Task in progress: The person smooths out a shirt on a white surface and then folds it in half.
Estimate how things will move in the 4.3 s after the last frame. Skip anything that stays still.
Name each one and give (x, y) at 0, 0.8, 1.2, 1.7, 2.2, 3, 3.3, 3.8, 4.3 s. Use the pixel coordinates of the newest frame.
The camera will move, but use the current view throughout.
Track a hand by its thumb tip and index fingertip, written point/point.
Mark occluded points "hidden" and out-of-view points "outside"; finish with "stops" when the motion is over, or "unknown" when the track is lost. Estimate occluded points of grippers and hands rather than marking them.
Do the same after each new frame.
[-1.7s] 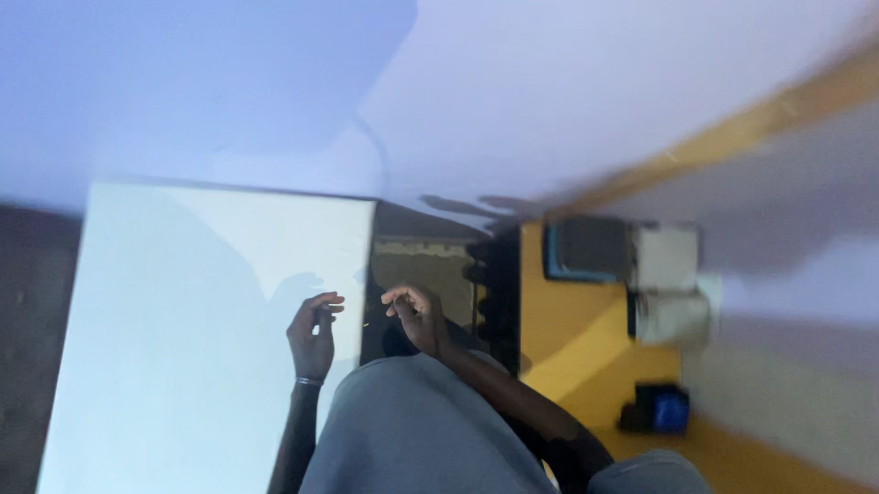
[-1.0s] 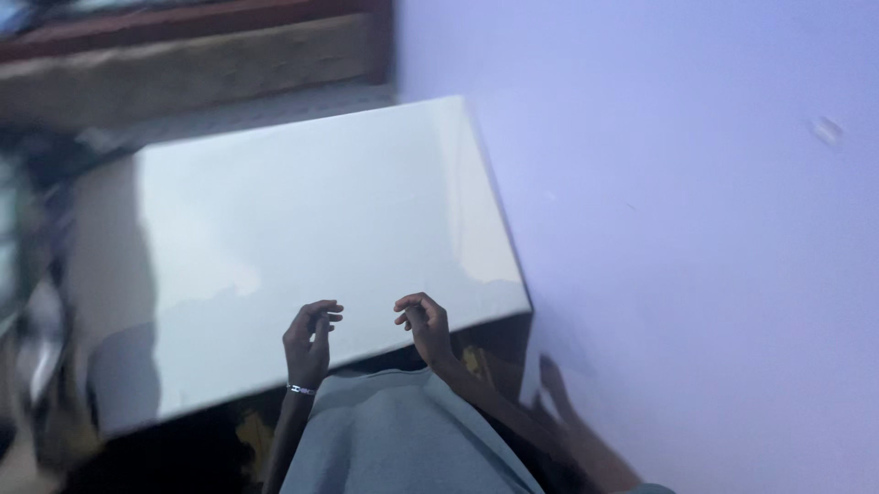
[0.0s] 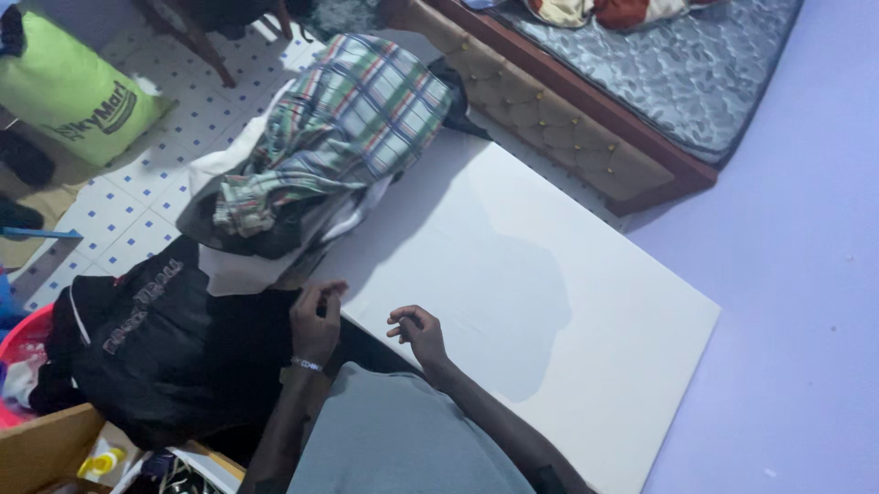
dark gray Super Bowl T-shirt: (203, 220) (203, 220) (203, 220) (203, 220) (203, 220) (203, 220) (203, 220) outside outside
green and white plaid garment: (341, 130) outside outside outside outside outside outside outside outside
left hand: (334, 293)/(341, 282) (44, 104)/outside outside outside outside outside outside outside outside
right hand: (404, 320)/(394, 318) (115, 128)/(125, 114) outside outside outside outside outside outside outside

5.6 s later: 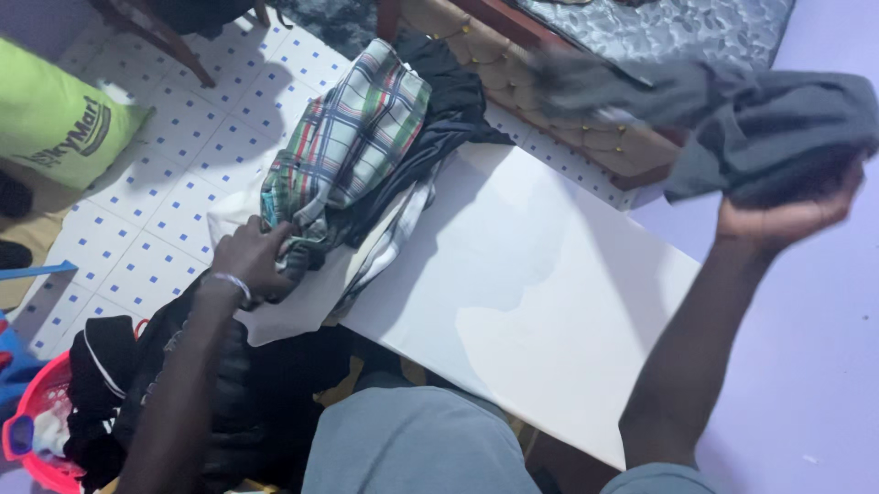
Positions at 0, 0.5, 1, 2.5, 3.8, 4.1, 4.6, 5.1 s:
dark gray Super Bowl T-shirt: (749, 123) (603, 338) (576, 353) (590, 413) (565, 360) (562, 357) (563, 359) (594, 366)
left hand: (289, 282)/(290, 230) (475, 371)/(469, 313) (472, 366)/(476, 366) (483, 384)/(500, 380) (512, 448)/(512, 429) (506, 439)/(507, 422) (505, 410)/(500, 403) (556, 404)/(568, 378)
right hand: (857, 159)/(840, 106) (588, 339)/(575, 332) (547, 389)/(534, 384) (696, 487)/(693, 453) (570, 450)/(565, 430) (586, 417)/(605, 413) (613, 423)/(607, 421) (630, 444)/(630, 432)

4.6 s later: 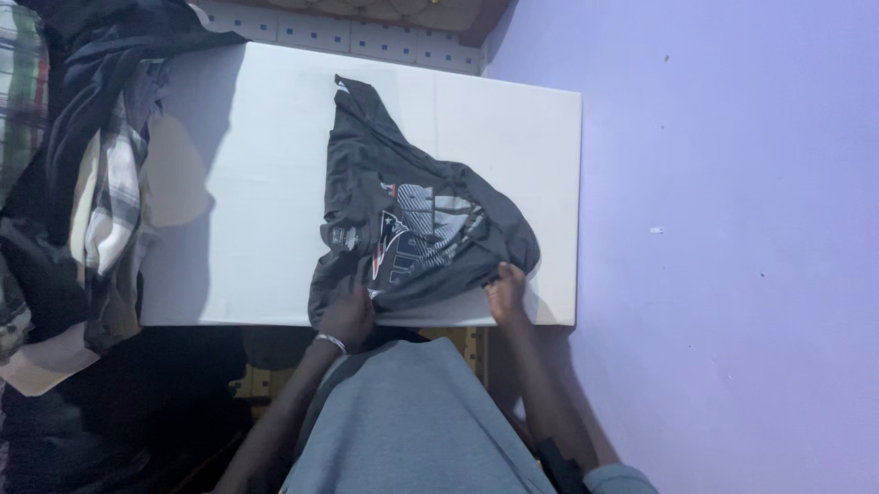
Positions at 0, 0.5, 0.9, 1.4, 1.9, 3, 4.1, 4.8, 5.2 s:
dark gray Super Bowl T-shirt: (415, 224) (415, 213) (427, 233) (432, 244) (423, 253) (401, 254) (416, 222) (404, 131) (407, 182)
left hand: (370, 302)/(365, 298) (371, 271)/(374, 238) (337, 292)/(348, 278) (342, 319)/(329, 290) (302, 318)/(306, 293) (273, 303)/(290, 283) (248, 206)/(246, 198) (257, 233)/(267, 218) (261, 279)/(273, 267)
right hand: (501, 261)/(499, 262) (507, 273)/(510, 261) (550, 321)/(555, 317) (573, 318)/(567, 309) (556, 347)/(561, 329) (544, 290)/(530, 288) (583, 244)/(574, 222) (580, 246)/(573, 229) (541, 294)/(530, 281)

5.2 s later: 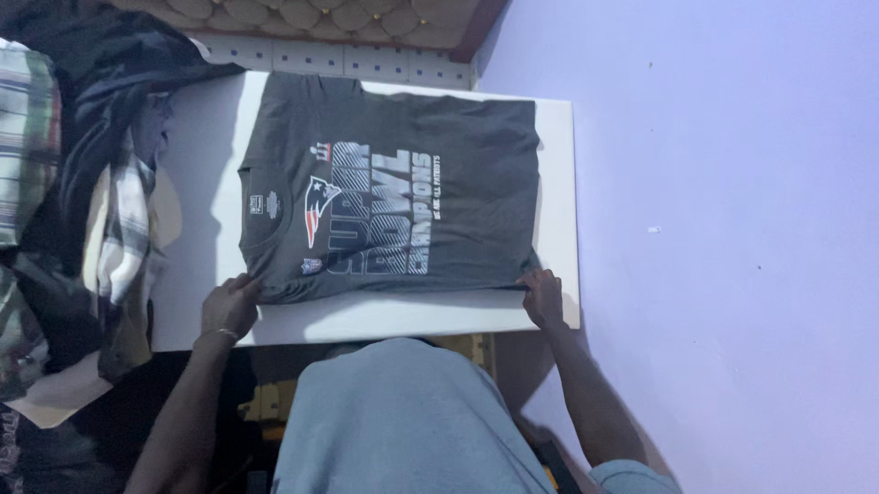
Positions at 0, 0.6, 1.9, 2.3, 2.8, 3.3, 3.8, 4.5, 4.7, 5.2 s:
dark gray Super Bowl T-shirt: (389, 192) (392, 207) (401, 220) (402, 220) (406, 222) (387, 212) (379, 209) (386, 200) stops
left hand: (249, 300)/(261, 287) (256, 325)/(265, 310) (322, 345)/(287, 354) (271, 352)/(249, 353) (287, 308)/(285, 315) (252, 290)/(240, 292) (229, 249)/(222, 250) (233, 170)/(226, 170) (252, 172)/(242, 164) (241, 171)/(232, 158)
right hand: (530, 293)/(519, 281) (547, 320)/(540, 312) (550, 320)/(553, 313) (543, 322)/(550, 315) (410, 317)/(407, 310) (305, 336)/(300, 319) (239, 315)/(260, 293) (255, 303)/(265, 303) (247, 304)/(266, 307) (236, 299)/(248, 297)

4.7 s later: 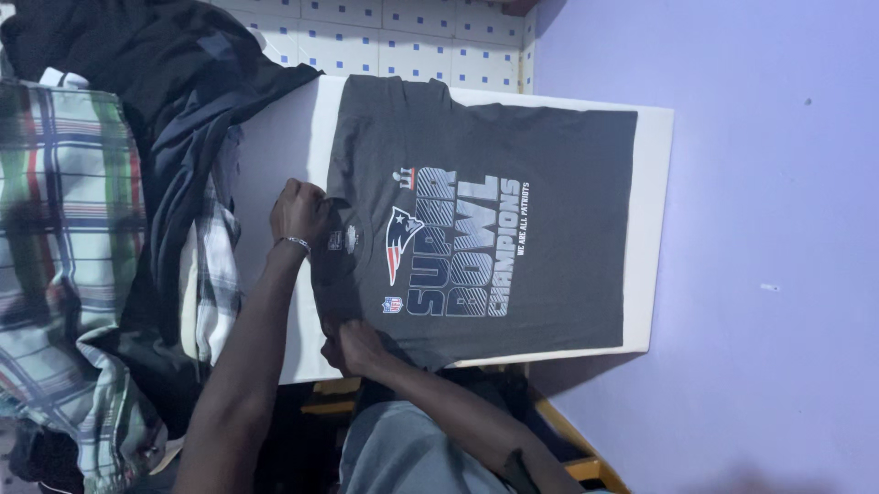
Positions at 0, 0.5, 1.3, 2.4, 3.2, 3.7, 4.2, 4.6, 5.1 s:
dark gray Super Bowl T-shirt: (470, 233) (465, 233) (464, 224) (462, 239) (463, 257) (470, 260) (469, 262) (471, 253) (468, 236)
left hand: (328, 204)/(317, 194) (307, 191)/(296, 175) (323, 106)/(317, 103) (334, 329)/(299, 323) (347, 385)/(328, 388) (458, 394)/(457, 379) (466, 394)/(467, 381) (584, 330)/(573, 319) (586, 312)/(579, 295)
right hand: (326, 349)/(344, 349) (318, 349)/(328, 343) (328, 347)/(338, 335) (565, 319)/(566, 317) (602, 353)/(619, 359) (626, 364)/(613, 362) (620, 365)/(616, 360) (598, 351)/(598, 346) (612, 307)/(610, 304)

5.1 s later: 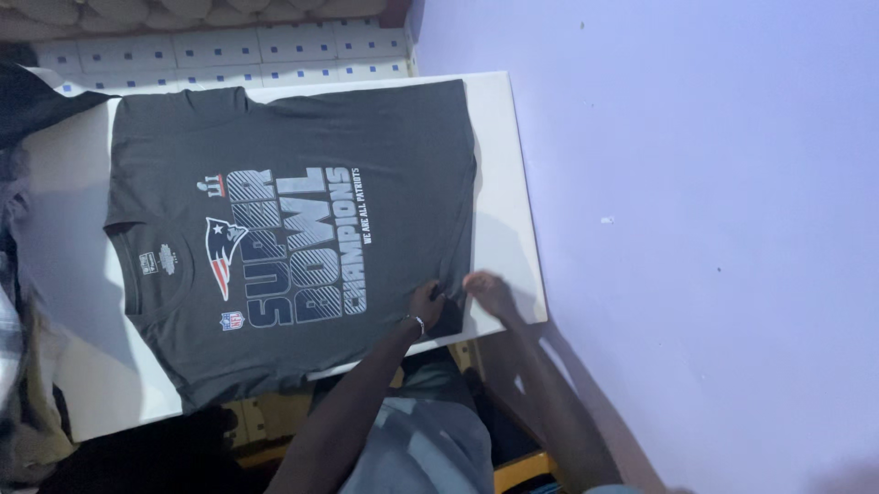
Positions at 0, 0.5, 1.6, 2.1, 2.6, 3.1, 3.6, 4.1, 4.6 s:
dark gray Super Bowl T-shirt: (299, 236) (293, 231) (306, 217) (308, 214) (311, 213) (318, 223) (315, 220) (324, 209) (324, 209)
left hand: (445, 294)/(439, 279) (477, 313)/(479, 301) (497, 301)/(497, 300) (500, 296)/(501, 291) (506, 309)/(505, 306) (511, 305)/(509, 301) (526, 311)/(526, 311) (387, 269)/(380, 240) (384, 307)/(380, 270)
right hand: (467, 284)/(468, 281) (460, 153)/(465, 164) (466, 70)/(463, 70) (457, 88)/(454, 68) (464, 63)/(464, 60) (468, 63)/(470, 60) (462, 62)/(461, 54) (398, 244)/(391, 216) (438, 367)/(418, 343)

